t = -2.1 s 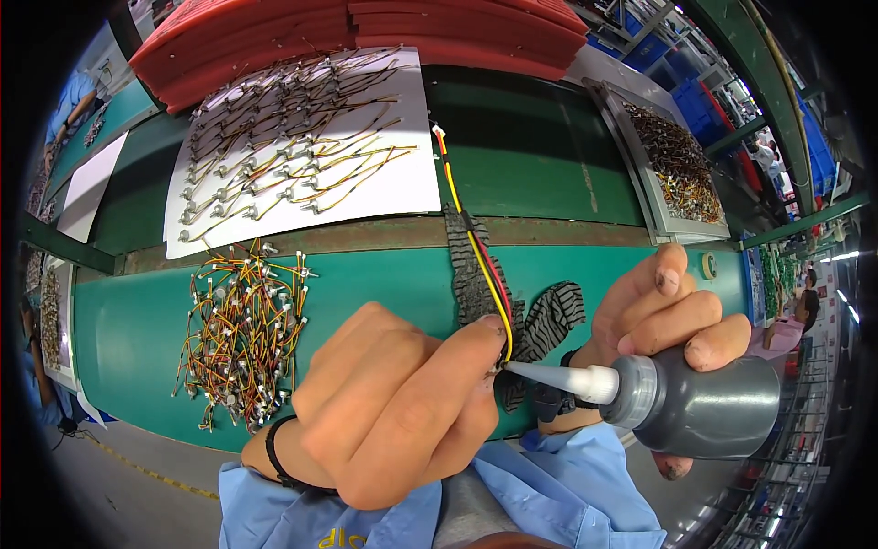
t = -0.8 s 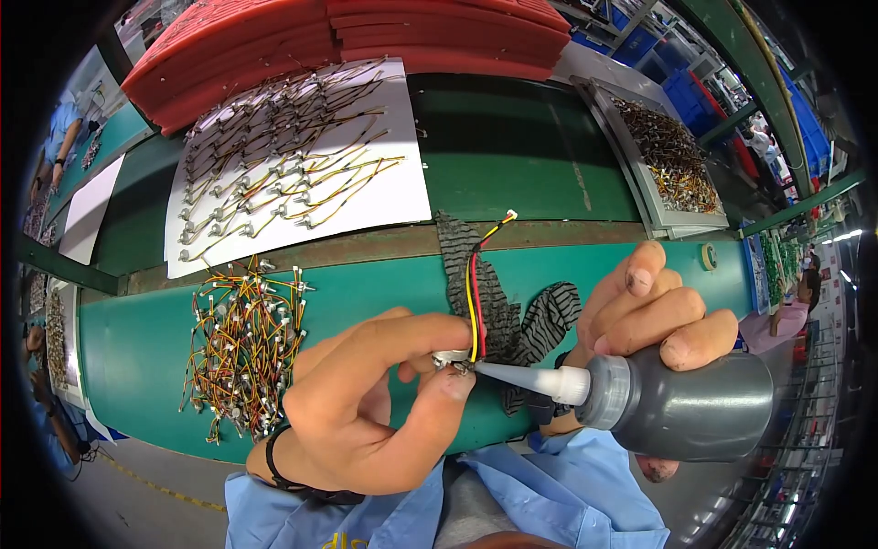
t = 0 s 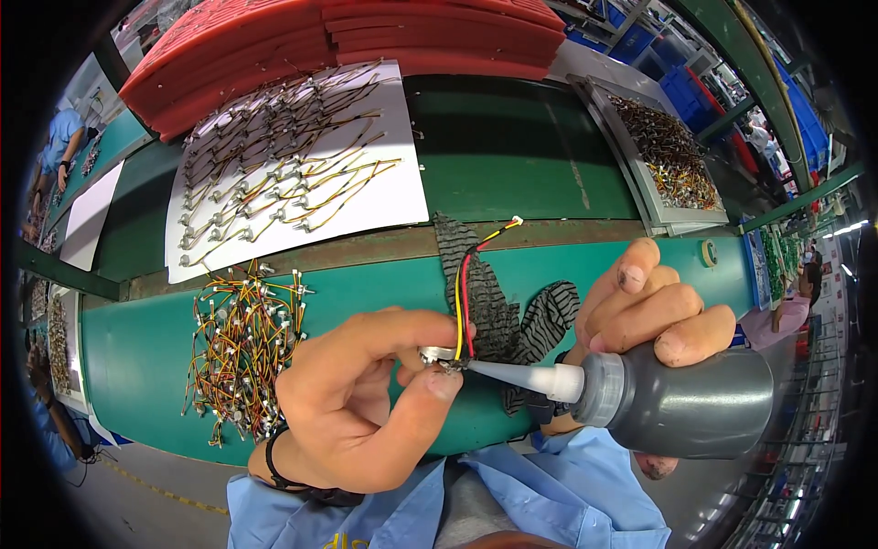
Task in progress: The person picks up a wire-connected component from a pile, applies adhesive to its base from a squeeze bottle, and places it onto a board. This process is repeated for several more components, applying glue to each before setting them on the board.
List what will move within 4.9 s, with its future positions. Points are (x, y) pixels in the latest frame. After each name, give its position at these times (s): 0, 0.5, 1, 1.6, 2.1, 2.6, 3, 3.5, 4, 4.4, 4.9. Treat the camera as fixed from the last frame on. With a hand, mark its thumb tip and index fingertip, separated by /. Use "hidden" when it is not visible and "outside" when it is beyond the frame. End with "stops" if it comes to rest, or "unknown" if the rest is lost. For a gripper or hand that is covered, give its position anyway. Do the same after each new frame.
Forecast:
right hand: (624, 491)/(672, 352) (629, 494)/(676, 352) (629, 489)/(675, 350) (639, 492)/(684, 350) (636, 495)/(677, 352) (634, 492)/(678, 347) (630, 492)/(676, 351) (636, 495)/(678, 349) stops

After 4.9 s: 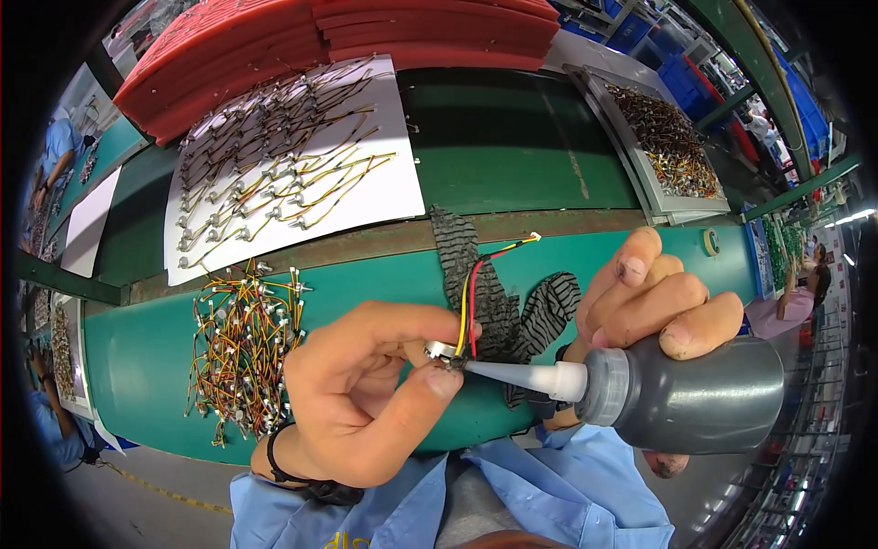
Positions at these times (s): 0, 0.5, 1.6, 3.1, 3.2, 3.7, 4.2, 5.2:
metal component with yellow, red and black wires: (468, 292) (456, 291) (444, 280) (457, 283) (458, 283) (462, 286) (454, 285) (450, 295)
left hand: (441, 373)/(442, 321) (430, 376)/(438, 324) (417, 361)/(432, 310) (449, 359)/(449, 317) (449, 358)/(449, 317) (450, 358)/(458, 317) (447, 358)/(446, 316) (417, 377)/(429, 324)

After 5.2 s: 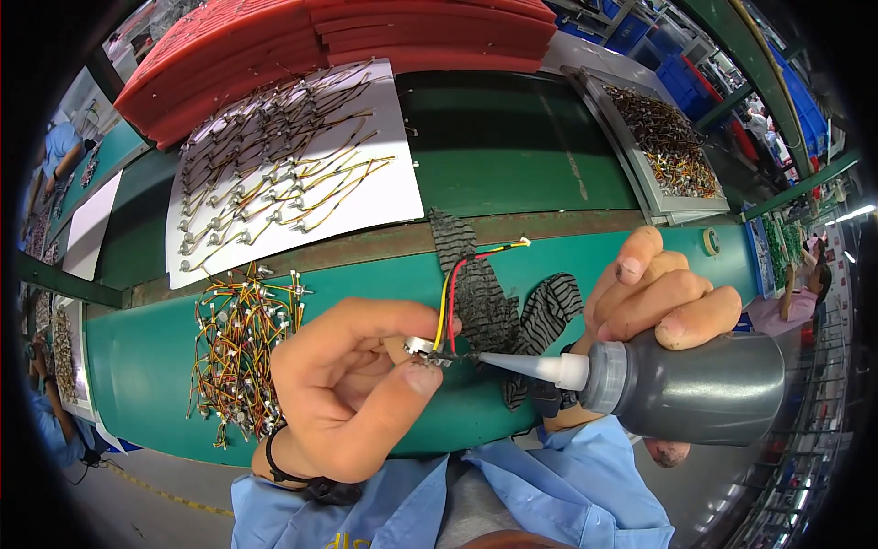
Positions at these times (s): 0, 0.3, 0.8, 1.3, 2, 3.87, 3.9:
dark gray glue squeeze bottle: (669, 386) (685, 337) (529, 247) (575, 258) (556, 301) (593, 295) (594, 299)
metal component with yellow, red and black wires: (449, 288) (406, 226) (474, 245) (466, 243) (311, 201) (318, 120) (317, 124)
left hand: (416, 369)/(428, 317) (403, 273)/(414, 230) (471, 265)/(470, 252) (465, 269)/(463, 256) (294, 226)/(298, 204) (295, 138)/(302, 128) (294, 135)/(301, 125)
right hand: (643, 486)/(680, 334) (674, 420)/(685, 276) (503, 261)/(512, 250) (537, 254)/(557, 237) (601, 296)/(544, 315) (622, 288)/(581, 296) (622, 289)/(581, 296)

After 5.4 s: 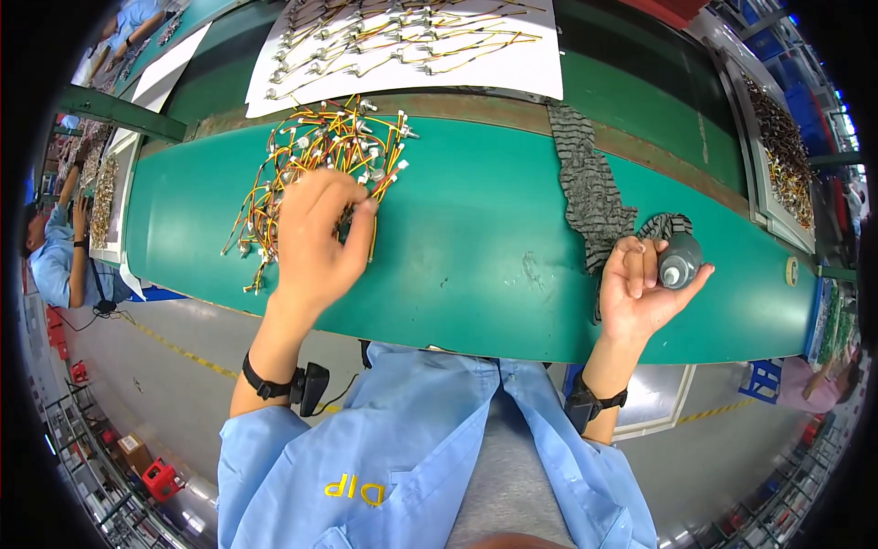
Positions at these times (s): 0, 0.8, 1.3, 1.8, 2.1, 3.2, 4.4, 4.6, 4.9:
dark gray glue squeeze bottle: (678, 261) (720, 296) (709, 290) (704, 292) (703, 290) (702, 291) (702, 404) (704, 405) (705, 397)
metal component with yellow, red and black wires: hidden (497, 230) (466, 209) (496, 200) stops
left hand: (366, 207)/(363, 202) (466, 242)/(467, 218) (421, 260)/(421, 243) outside outside outside (600, 359)/(604, 342) (608, 372)/(607, 354) (611, 374)/(608, 353)
right hand: (712, 267)/(667, 251) (742, 308)/(712, 279) (726, 294)/(706, 281) (718, 294)/(701, 283) (718, 292)/(700, 282) (717, 292)/(699, 282) (709, 472)/(724, 352) (707, 473)/(720, 353) (726, 454)/(729, 327)

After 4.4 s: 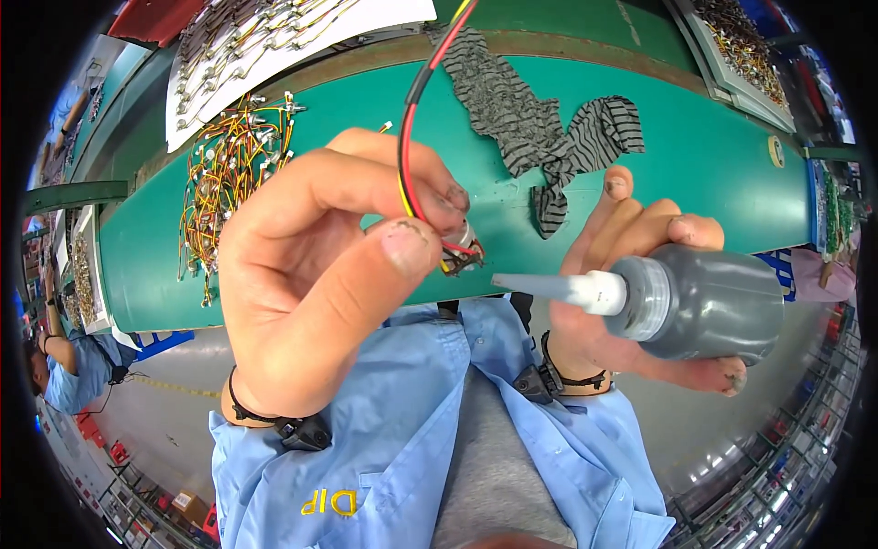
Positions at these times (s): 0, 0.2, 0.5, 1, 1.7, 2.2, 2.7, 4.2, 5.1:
dark gray glue squeeze bottle: (686, 302) (689, 302) (691, 292) (689, 295) (689, 285) (676, 271) (684, 259) (680, 186) (646, 199)
metal component with yellow, red and black wires: (373, 134) (373, 134) (373, 134) (373, 134) (373, 134) (373, 134) (373, 134) (373, 134) (361, 157)
metal component with yellow, red and black wires: (406, 137) (425, 150) (435, 147) (441, 136) (448, 129) (471, 131) (485, 126) outside hidden
left hand: (399, 243)/(428, 222) (411, 258)/(436, 239) (426, 262)/(443, 238) (431, 242)/(445, 224) (433, 232)/(451, 220) (448, 254)/(451, 243) (444, 238)/(452, 241) outside (358, 180)/(346, 177)
right hand: (725, 402)/(690, 212) (721, 403)/(685, 214) (745, 371)/(695, 184) (734, 388)/(693, 214) (742, 366)/(684, 208) (734, 340)/(680, 206) (736, 307)/(699, 191) (719, 216)/(687, 154) (711, 224)/(623, 175)

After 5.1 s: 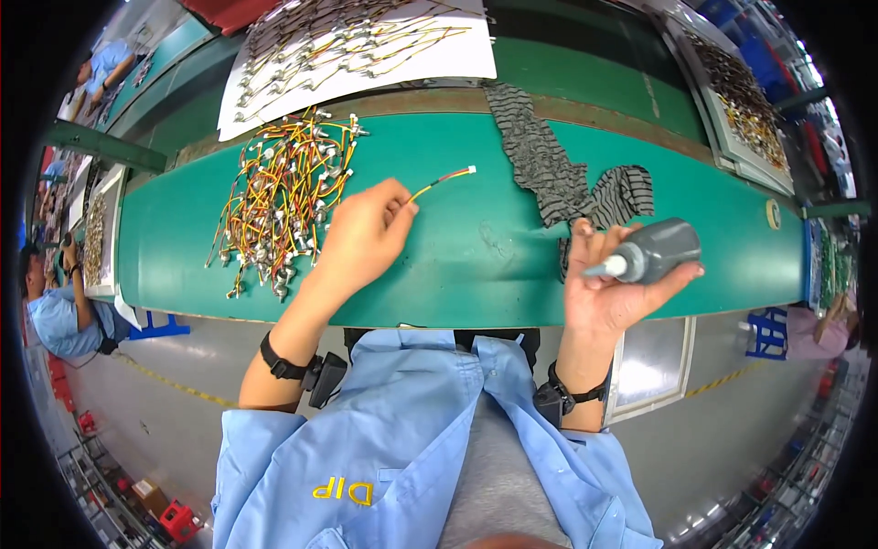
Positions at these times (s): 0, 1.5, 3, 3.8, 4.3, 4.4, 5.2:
dark gray glue squeeze bottle: (652, 253) (593, 184) (804, 164) (795, 158) (796, 161) (798, 162) (801, 169)
metal component with yellow, red and black wires: (425, 189) (524, 118) outside outside outside outside (382, 39)
left hand: (415, 209)/(403, 204) (490, 228)/(496, 189) (522, 104)/(498, 37) (542, 136)/(509, 50) (546, 141)/(506, 53) (552, 143)/(507, 52) (576, 152)/(527, 70)
right hand: (701, 274)/(636, 232) (687, 200)/(564, 149) (851, 350)/(796, 77) (850, 316)/(785, 81) (854, 305)/(783, 88) (854, 306)/(782, 86) (851, 299)/(780, 88)

